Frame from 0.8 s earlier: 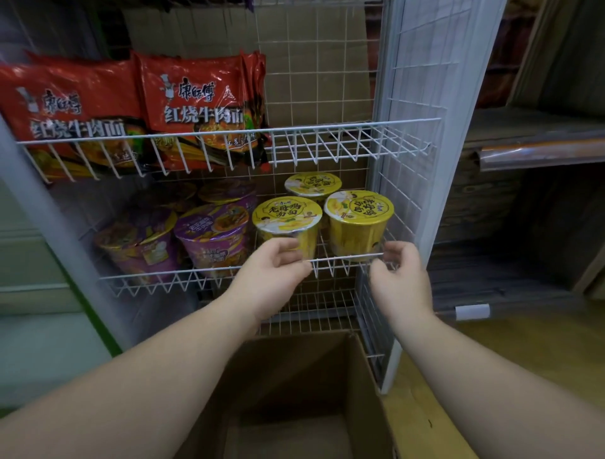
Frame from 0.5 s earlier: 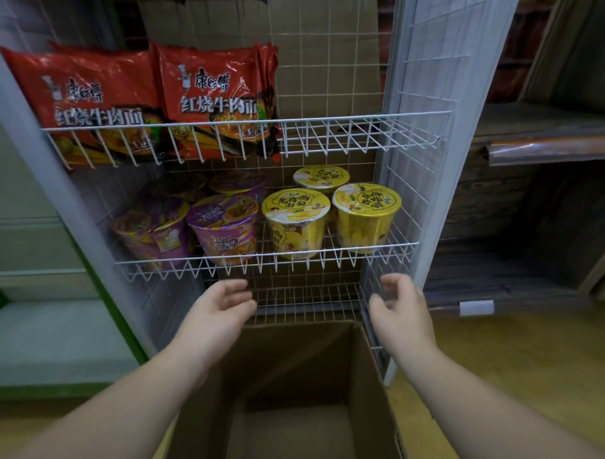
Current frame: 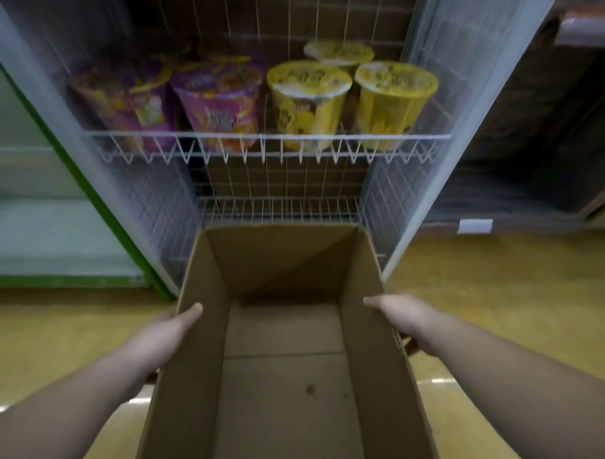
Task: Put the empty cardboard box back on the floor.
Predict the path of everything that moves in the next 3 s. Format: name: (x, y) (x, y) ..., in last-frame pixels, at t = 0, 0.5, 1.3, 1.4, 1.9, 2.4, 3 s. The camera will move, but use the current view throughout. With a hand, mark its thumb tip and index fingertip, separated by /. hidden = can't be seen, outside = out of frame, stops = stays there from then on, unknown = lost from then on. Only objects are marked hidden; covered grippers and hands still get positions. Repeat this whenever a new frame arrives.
empty brown cardboard box: (286, 364) (277, 384) (286, 372) (287, 379) (312, 454) hidden hidden
left hand: (207, 307)/(187, 325) (221, 316)/(214, 314) (210, 340)/(207, 336) (207, 349)/(205, 341) (132, 444)/(126, 406) unknown
right hand: (362, 299)/(373, 310) (351, 302)/(353, 311) (367, 331)/(379, 317) (375, 347)/(389, 328) (503, 381)/(505, 334) unknown

